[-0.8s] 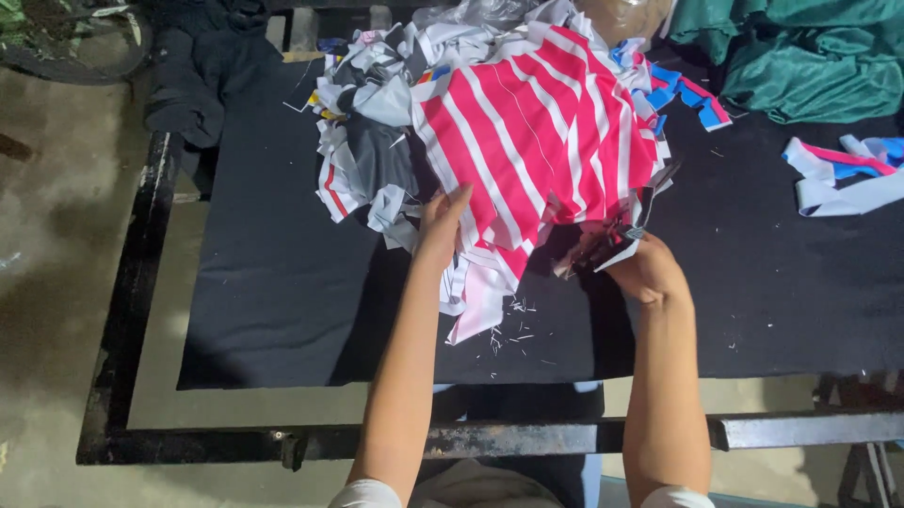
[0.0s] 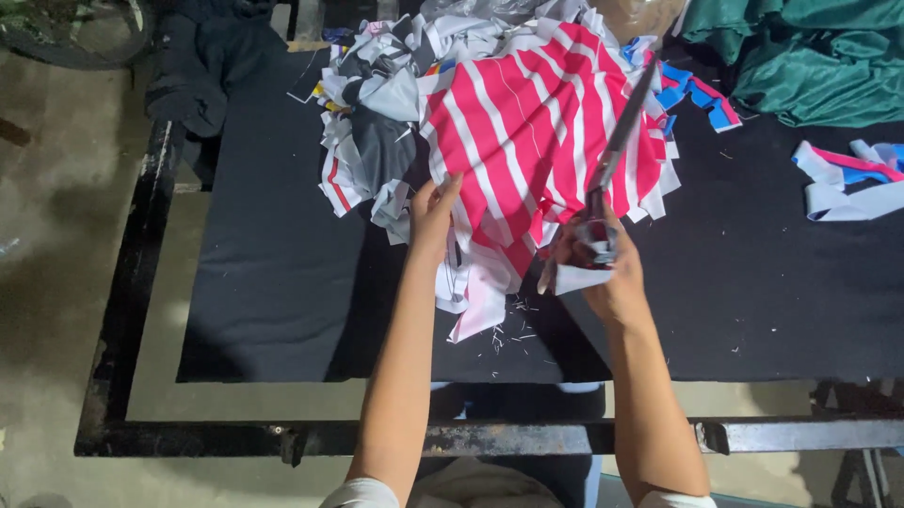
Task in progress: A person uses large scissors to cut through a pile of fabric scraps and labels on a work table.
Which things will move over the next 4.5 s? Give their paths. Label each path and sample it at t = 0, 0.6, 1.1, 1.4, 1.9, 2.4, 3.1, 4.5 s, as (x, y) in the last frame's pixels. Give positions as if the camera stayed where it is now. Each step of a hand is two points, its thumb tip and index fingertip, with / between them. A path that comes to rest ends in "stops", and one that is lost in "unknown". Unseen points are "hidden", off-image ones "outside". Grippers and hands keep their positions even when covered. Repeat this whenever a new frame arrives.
large scissors with cloth-wrapped handles: (603, 178) (622, 169) (635, 167) (619, 160) (636, 162) (628, 168) (646, 168) (526, 216)
left hand: (461, 176)/(453, 172) (552, 252)/(551, 230) (565, 229)/(564, 227) (561, 232)/(557, 233) (590, 263)/(589, 215) (552, 242)/(558, 221) (580, 278)/(604, 255) (455, 175)/(452, 170)
right hand: (567, 246)/(580, 201) (570, 241)/(611, 202) (572, 241)/(618, 199) (566, 245)/(605, 193) (574, 244)/(651, 181) (561, 270)/(606, 202) (570, 228)/(657, 186) (534, 294)/(537, 230)

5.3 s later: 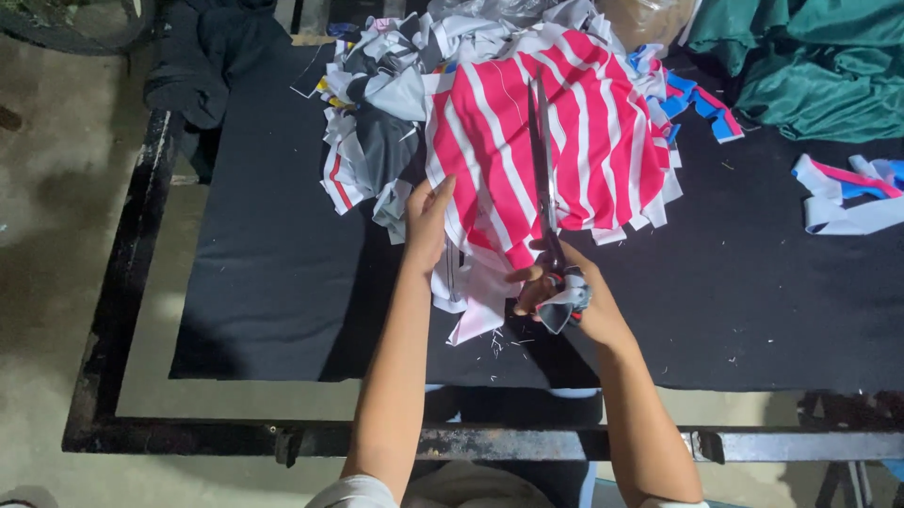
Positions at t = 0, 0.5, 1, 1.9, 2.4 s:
large scissors with cloth-wrapped handles: (547, 214) (560, 208) (537, 254) (507, 242) (505, 241)
left hand: (456, 175)/(455, 168) (447, 172)/(442, 163) (453, 171)/(435, 151) (482, 189)/(448, 151) (474, 192)/(453, 151)
right hand: (543, 287)/(529, 243) (555, 289)/(532, 271) (603, 329)/(567, 335) (521, 295)/(511, 299) (529, 287)/(498, 283)

